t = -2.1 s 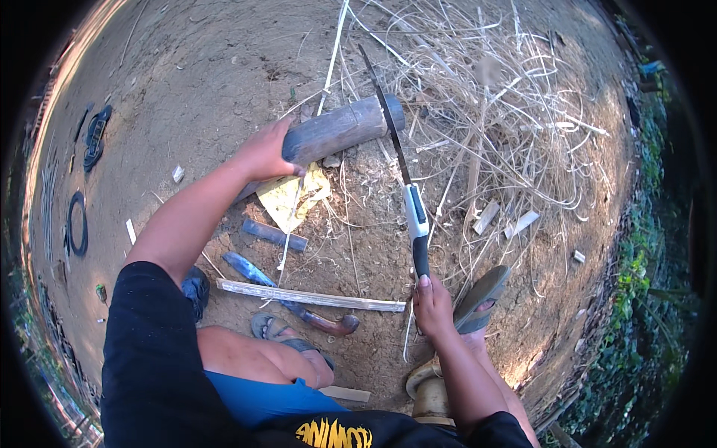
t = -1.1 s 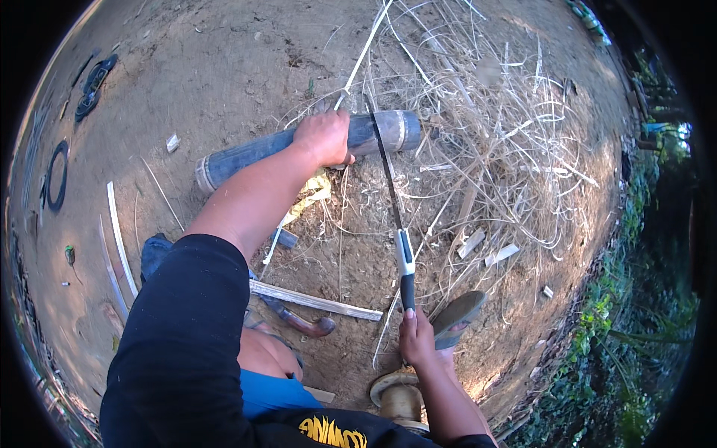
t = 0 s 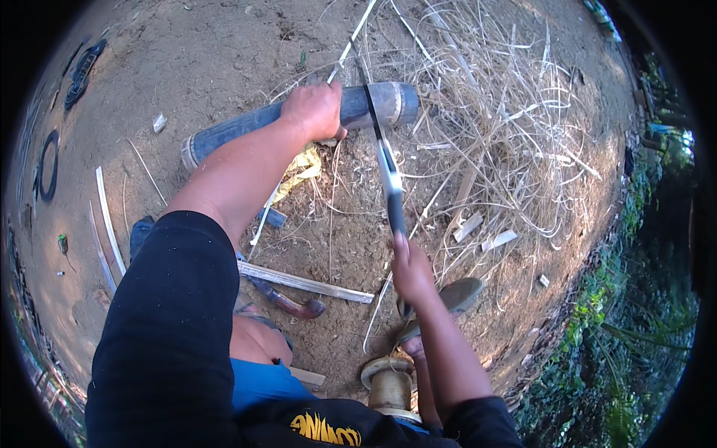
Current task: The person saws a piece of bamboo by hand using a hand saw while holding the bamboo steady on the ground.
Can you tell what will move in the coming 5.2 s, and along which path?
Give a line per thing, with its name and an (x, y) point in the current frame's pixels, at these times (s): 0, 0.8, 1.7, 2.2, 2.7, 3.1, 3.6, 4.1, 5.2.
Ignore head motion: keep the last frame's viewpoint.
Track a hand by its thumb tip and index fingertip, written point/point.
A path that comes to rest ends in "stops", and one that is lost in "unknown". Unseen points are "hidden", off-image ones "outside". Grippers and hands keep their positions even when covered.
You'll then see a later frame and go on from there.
thick grey bamboo tube: (298, 116) (291, 116) (302, 119) (295, 113) (310, 107) (306, 113) (315, 114) (255, 64) (252, 64)
hand saw with white and grey handle: (387, 161) (393, 204) (392, 168) (398, 159) (434, 158) (355, 176) (325, 184) (333, 172) (266, 151)
left hand: (342, 130)/(326, 96) (343, 127)/(327, 91) (343, 131)/(337, 96) (338, 132)/(330, 92) (367, 121)/(358, 81) (254, 145)/(244, 86) (252, 158)/(243, 114) (211, 134)/(187, 98) (198, 105)/(191, 104)
right hand: (400, 238)/(396, 249) (399, 277)/(395, 278) (387, 244)/(382, 255) (402, 246)/(396, 257) (415, 239)/(402, 248) (370, 255)/(366, 264) (343, 262)/(344, 262) (346, 255)/(346, 257) (304, 215)/(315, 216)

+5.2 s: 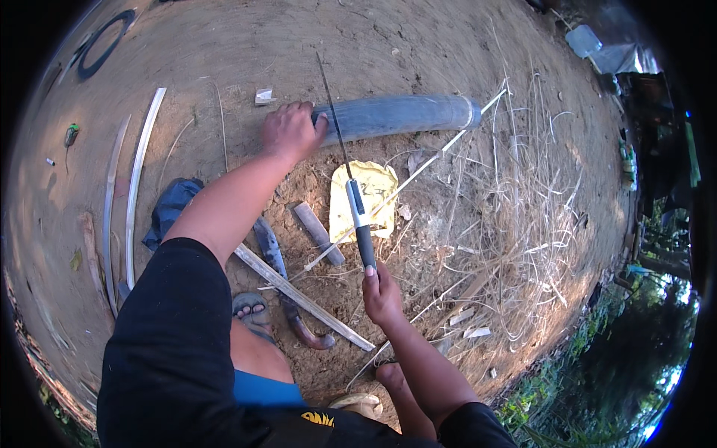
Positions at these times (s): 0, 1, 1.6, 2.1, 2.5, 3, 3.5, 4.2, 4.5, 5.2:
hand saw with white and grey handle: (355, 195) (352, 206) (349, 208) (340, 206) (345, 216) (347, 209) (345, 178) (350, 228) (350, 226) (341, 171)
left hand: (321, 115)/(308, 105) (292, 99)/(302, 92) (313, 112)/(300, 101) (313, 112)/(297, 105) (311, 117)/(297, 106) (316, 114)/(299, 104) (320, 115)/(302, 108) (314, 116)/(297, 110) stops
right hand: (369, 268)/(368, 269) (366, 277)/(367, 274) (362, 277)/(364, 275) (357, 277)/(360, 274) (359, 283)/(361, 279) (360, 276)/(361, 279) (361, 257)/(363, 259) (364, 287)/(366, 288) (363, 288)/(367, 291) (357, 244)/(359, 251)

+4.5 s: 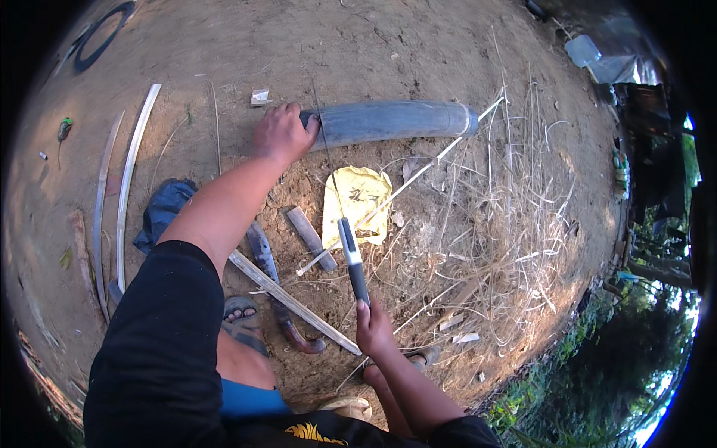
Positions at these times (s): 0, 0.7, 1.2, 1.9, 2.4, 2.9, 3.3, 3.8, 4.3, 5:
hand saw with white and grey handle: (346, 232) (338, 177) (349, 226) (342, 186) (352, 237) (340, 187) (342, 180) (345, 157) (344, 221) (344, 163)
left hand: (311, 118)/(295, 110) (314, 117)/(297, 110) (311, 113)/(296, 112) (307, 113)/(300, 115) (304, 110)/(296, 113) (306, 108)/(297, 112) (307, 103)/(299, 108) (314, 103)/(306, 110) (301, 106)/(293, 111) (311, 101)/(302, 106)
right hand: (358, 295)/(361, 298) (352, 251)/(354, 257) (360, 287)/(363, 286) (355, 263)/(358, 270) (359, 296)/(360, 299) (351, 262)/(354, 271) (354, 253)/(354, 269) (354, 229)/(356, 248) (355, 291)/(356, 290) (354, 243)/(356, 260)

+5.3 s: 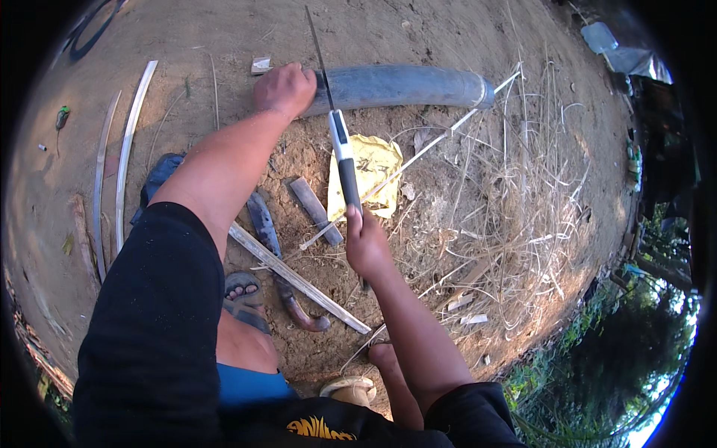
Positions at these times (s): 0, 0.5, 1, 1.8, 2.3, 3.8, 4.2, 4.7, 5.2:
hand saw with white and grey handle: (341, 133) (335, 155) (355, 211) (350, 203) (343, 123) (340, 146) (343, 141) (341, 133) (365, 222)
right hand: (352, 205)/(354, 224) (349, 239)/(353, 246) (358, 274)/(362, 282) (360, 276)/(361, 283) (353, 198)/(357, 216) (354, 222)/(355, 237) (354, 215)/(357, 231) (353, 214)/(356, 228) (375, 292)/(377, 281)

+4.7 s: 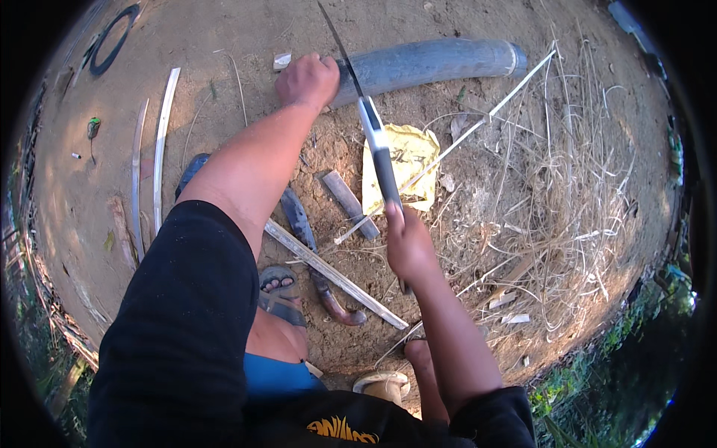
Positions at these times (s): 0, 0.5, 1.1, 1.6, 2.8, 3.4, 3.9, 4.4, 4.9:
hand saw with white and grey handle: (373, 122) (402, 215) (371, 120) (396, 204) (374, 158) (396, 198) (389, 171) (379, 95) (400, 200)
left hand: (325, 56)/(318, 63) (319, 60)/(311, 66) (322, 58)/(315, 63) (314, 59)/(309, 66) (315, 71)/(313, 75) (321, 64)/(317, 68) (321, 65)/(319, 70) (334, 61)/(332, 66) (319, 64)/(317, 69)
right hand: (389, 207)/(394, 221) (409, 290)/(414, 278) (391, 210)/(395, 225) (411, 281)/(414, 276) (394, 231)/(399, 246) (412, 272)/(416, 278) (407, 241)/(409, 249) (397, 175)/(403, 192) (412, 272)/(416, 270)

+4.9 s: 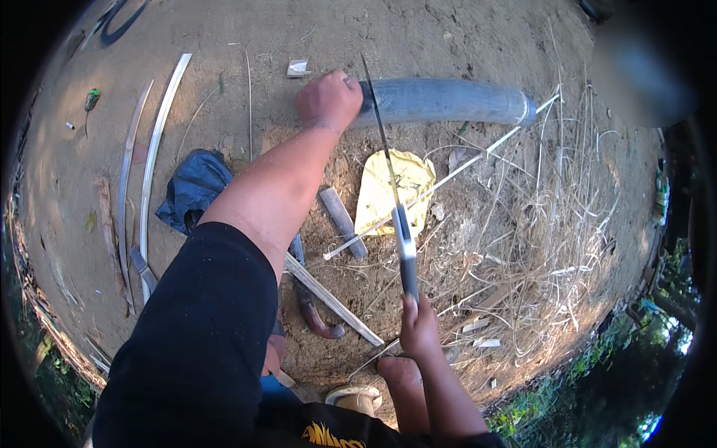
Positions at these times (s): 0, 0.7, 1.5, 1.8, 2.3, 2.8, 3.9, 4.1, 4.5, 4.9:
thick grey bamboo tube: (440, 100) (441, 94) (445, 91) (442, 92) (451, 93) (459, 90) (451, 95) (443, 93) (455, 96) (450, 89)
hand saw with white and grey handle: (402, 222) (397, 187) (405, 216) (391, 166) (417, 243) (404, 144) (393, 159) (401, 219) (416, 234) (413, 233)
right hand: (406, 292)/(407, 290) (406, 276)/(407, 284) (408, 271)/(409, 281) (407, 258)/(410, 269) (410, 301)/(416, 298) (409, 231)/(411, 248) (412, 243)/(412, 258) (414, 275)/(415, 285) (424, 296)/(424, 299) (416, 292)/(417, 298)

